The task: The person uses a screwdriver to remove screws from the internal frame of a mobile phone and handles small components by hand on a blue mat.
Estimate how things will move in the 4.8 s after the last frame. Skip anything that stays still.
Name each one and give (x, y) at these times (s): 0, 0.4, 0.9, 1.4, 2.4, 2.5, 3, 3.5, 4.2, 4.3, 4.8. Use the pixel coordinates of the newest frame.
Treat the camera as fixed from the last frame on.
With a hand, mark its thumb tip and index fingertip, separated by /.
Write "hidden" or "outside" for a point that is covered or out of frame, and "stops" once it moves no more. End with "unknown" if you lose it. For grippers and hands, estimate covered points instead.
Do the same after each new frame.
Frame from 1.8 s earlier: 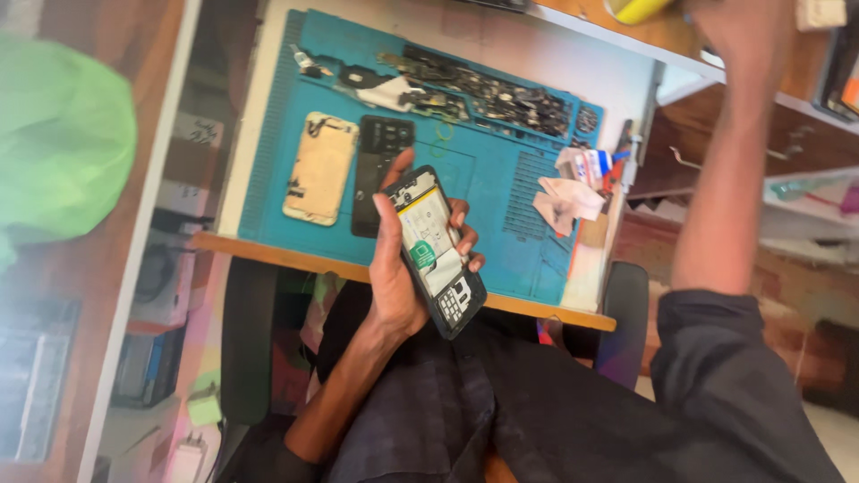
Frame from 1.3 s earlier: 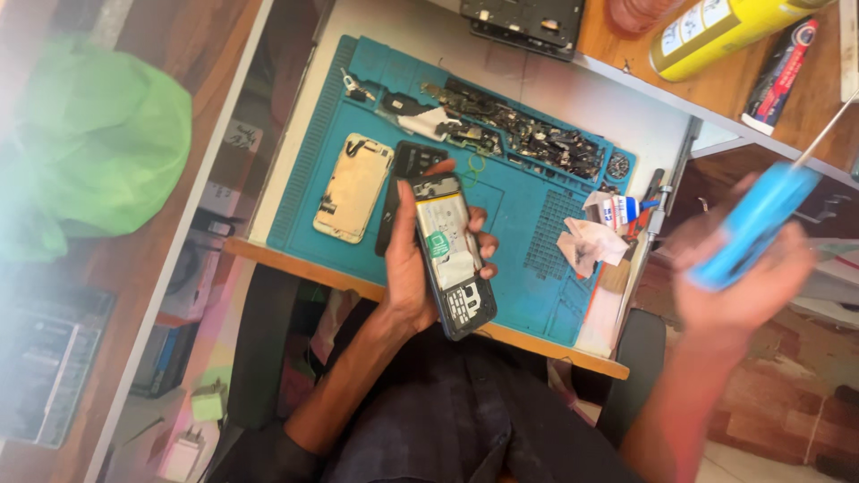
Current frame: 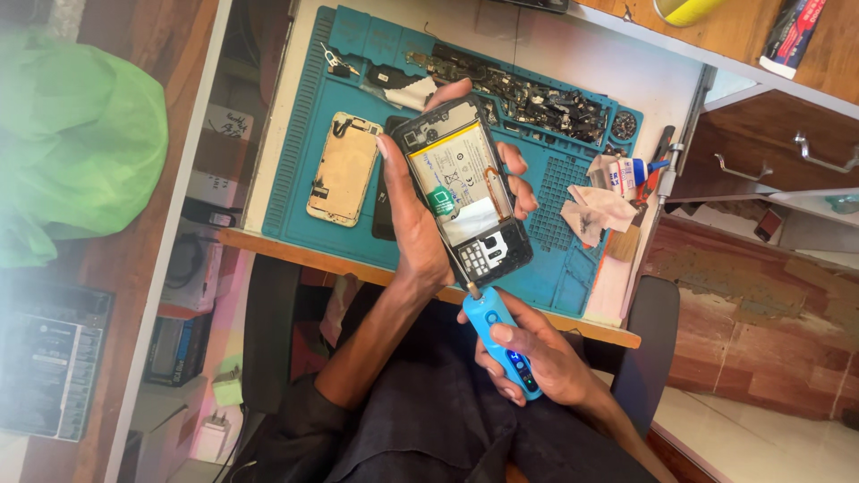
opened black phone with exposed battery: (463, 190) (463, 189) (461, 189) (461, 198) (445, 198) (446, 200) (454, 209) (472, 225) (487, 240) (488, 242) (490, 253)
blue electric screwdriver: (501, 339) (499, 338) (502, 334) (506, 333) (502, 340) (501, 337) (498, 328) (502, 325) (510, 326) (509, 326) (529, 322)
left hand: (369, 141)/(462, 93) (364, 149)/(451, 91) (368, 158)/(448, 97) (367, 156)/(456, 103) (338, 192)/(477, 154) (339, 185)/(474, 141) (369, 173)/(462, 125) (394, 184)/(491, 150) (415, 197)/(510, 172) (419, 201)/(514, 180) (440, 193)/(529, 189)
right hand: (498, 324)/(462, 317) (497, 324)/(464, 312) (498, 319)/(464, 308) (500, 327)/(476, 327) (492, 339)/(467, 324) (490, 336)/(467, 324) (487, 327)/(468, 320) (494, 325)/(478, 326) (503, 329)/(486, 331) (505, 330)/(486, 332) (523, 326)/(503, 317)

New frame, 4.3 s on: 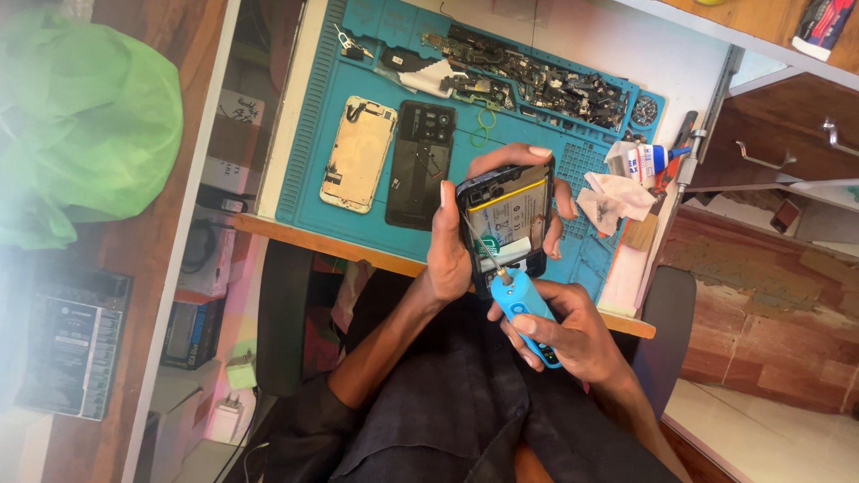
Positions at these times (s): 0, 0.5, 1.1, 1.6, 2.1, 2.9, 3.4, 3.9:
opened black phone with exposed battery: (507, 227) (508, 238) (450, 277) (459, 278) (454, 275) (459, 271) (456, 274) (456, 283)
blue electric screwdriver: (523, 314) (544, 310) (567, 278) (561, 275) (556, 275) (558, 270) (568, 266) (563, 265)
left hand: (436, 183)/(536, 162) (458, 175)/(550, 172) (488, 217)/(527, 217) (501, 225)/(526, 225) (500, 226)/(521, 229) (501, 221)/(516, 216) (502, 223)/(516, 222) (508, 239)/(519, 234)
right hand: (519, 317)/(498, 319) (538, 314)/(516, 304) (551, 300)/(555, 247) (543, 293)/(550, 249) (536, 292)/(543, 252) (539, 288)/(548, 248) (549, 283)/(559, 237) (546, 284)/(552, 235)

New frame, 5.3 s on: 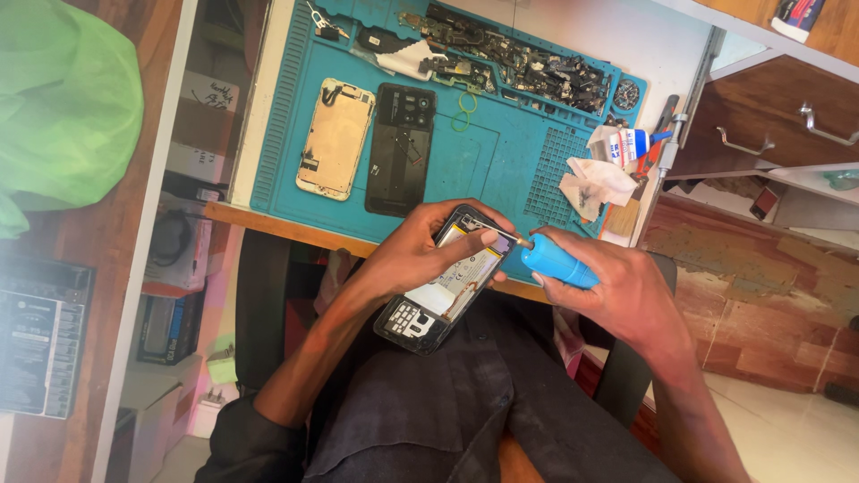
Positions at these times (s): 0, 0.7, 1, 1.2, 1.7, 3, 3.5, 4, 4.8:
blue electric screwdriver: (556, 260) (547, 268) (551, 265) (551, 262) (541, 267) (541, 271) (556, 269) (553, 262) (559, 259)
left hand: (495, 239)/(506, 232) (490, 231)/(503, 223) (494, 244)/(506, 234) (492, 245)/(504, 232) (494, 244)/(510, 229) (488, 256)/(504, 229) (483, 221)/(497, 210) (488, 223)/(499, 216) (487, 226)/(497, 218)

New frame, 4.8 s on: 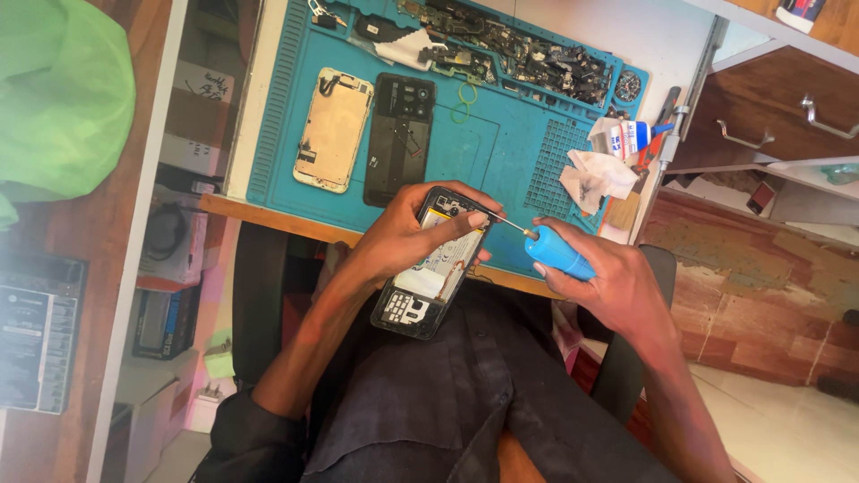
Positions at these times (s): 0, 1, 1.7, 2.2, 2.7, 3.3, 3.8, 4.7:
opened black phone with exposed battery: (432, 262) (440, 253) (465, 249) (463, 242) (465, 244) (465, 242) (465, 243) (469, 207)
blue electric screwdriver: (557, 252) (566, 252) (526, 270) (523, 269) (525, 265) (525, 262) (523, 259) (562, 273)
left hand: (484, 218)/(495, 210) (479, 218)/(486, 167) (492, 212)/(496, 177) (491, 202)/(492, 175) (494, 203)/(497, 177) (494, 200)/(496, 176) (494, 200)/(496, 176) (493, 193)/(482, 137)
right hand: (539, 268)/(543, 219) (545, 269)/(552, 233) (514, 281)/(516, 241) (510, 277)/(516, 239) (512, 273)/(517, 235) (510, 269)/(518, 231) (508, 265)/(518, 226) (522, 275)/(546, 229)

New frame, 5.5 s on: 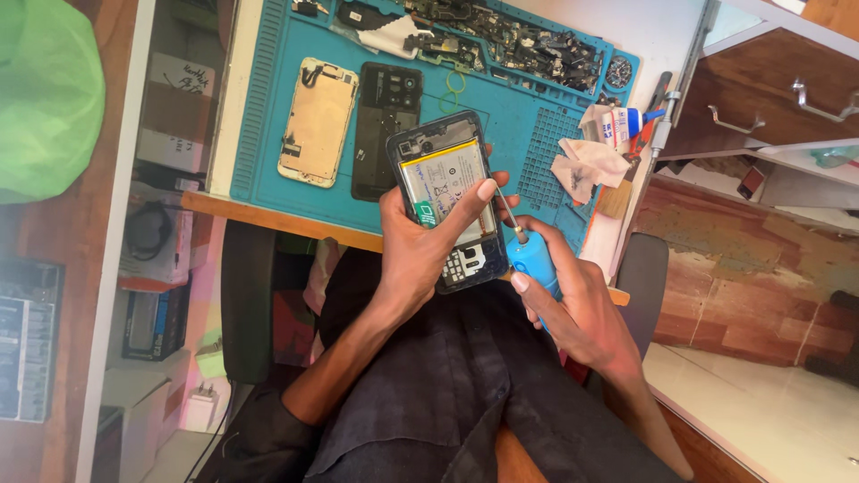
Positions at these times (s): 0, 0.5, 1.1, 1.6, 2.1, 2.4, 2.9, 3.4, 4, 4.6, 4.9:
opened black phone with exposed battery: (450, 201) (457, 205) (461, 207) (459, 210) (457, 205) (455, 204) (455, 204) (455, 205) (453, 202) (465, 196) (500, 249)
blue electric screwdriver: (533, 266) (530, 261) (531, 257) (529, 258) (527, 262) (526, 271) (528, 277) (527, 270) (523, 274) (548, 269) (614, 240)
left hand: (486, 188)/(485, 156) (495, 193)/(495, 171) (501, 200)/(500, 186) (499, 200)/(497, 189) (497, 195)/(496, 182) (492, 191)/(491, 174) (490, 191)/(489, 173) (488, 191)/(488, 174) (484, 188)/(482, 171) (441, 181)/(489, 152) (360, 180)/(486, 201)
right hand: (518, 274)/(518, 224) (516, 270)/(518, 220) (517, 262)/(521, 212) (515, 266)/(520, 215) (511, 272)/(523, 221) (510, 279)/(520, 231) (513, 284)/(518, 238) (512, 278)/(518, 233) (507, 280)/(516, 234) (512, 277)/(537, 221) (586, 249)/(603, 188)

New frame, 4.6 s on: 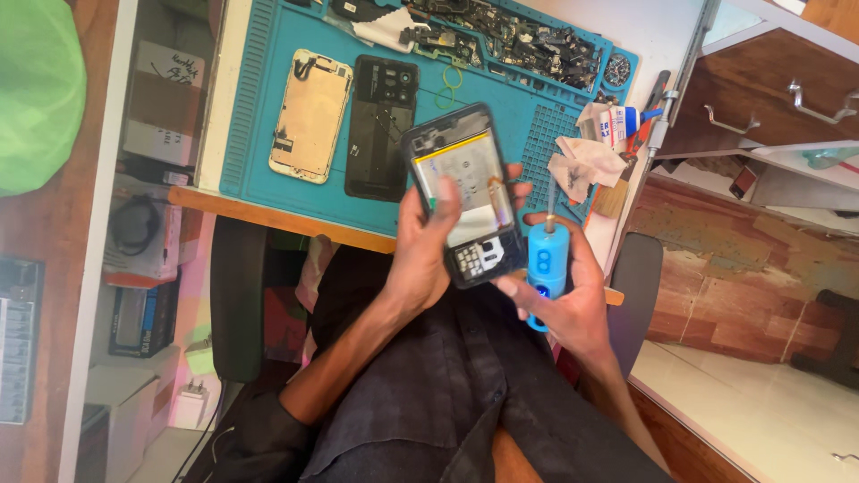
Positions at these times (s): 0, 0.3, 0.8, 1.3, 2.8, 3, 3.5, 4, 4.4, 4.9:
opened black phone with exposed battery: (464, 195) (498, 249) (495, 226) (425, 136) (446, 157) (444, 160) (441, 156) (442, 162) (447, 164) (457, 175)
blue electric screwdriver: (546, 268) (613, 241) (666, 206) (513, 332) (496, 309) (496, 308) (499, 312) (496, 315) (493, 310) (495, 307)
left hand: (440, 180)/(488, 150) (357, 177)/(484, 200) (411, 148)/(519, 131) (296, 112)/(374, 9) (349, 140)/(404, 74) (348, 142)/(407, 91) (332, 140)/(401, 66) (350, 138)/(412, 86) (358, 147)/(418, 95) (373, 165)/(435, 112)
right hand: (510, 277)/(535, 220) (585, 249)/(603, 188) (602, 214)/(643, 145) (496, 335)/(459, 285) (484, 309)/(453, 278) (484, 309)/(454, 279) (488, 318)/(458, 269) (483, 316)/(453, 283) (483, 313)/(453, 288) (486, 312)/(462, 300)

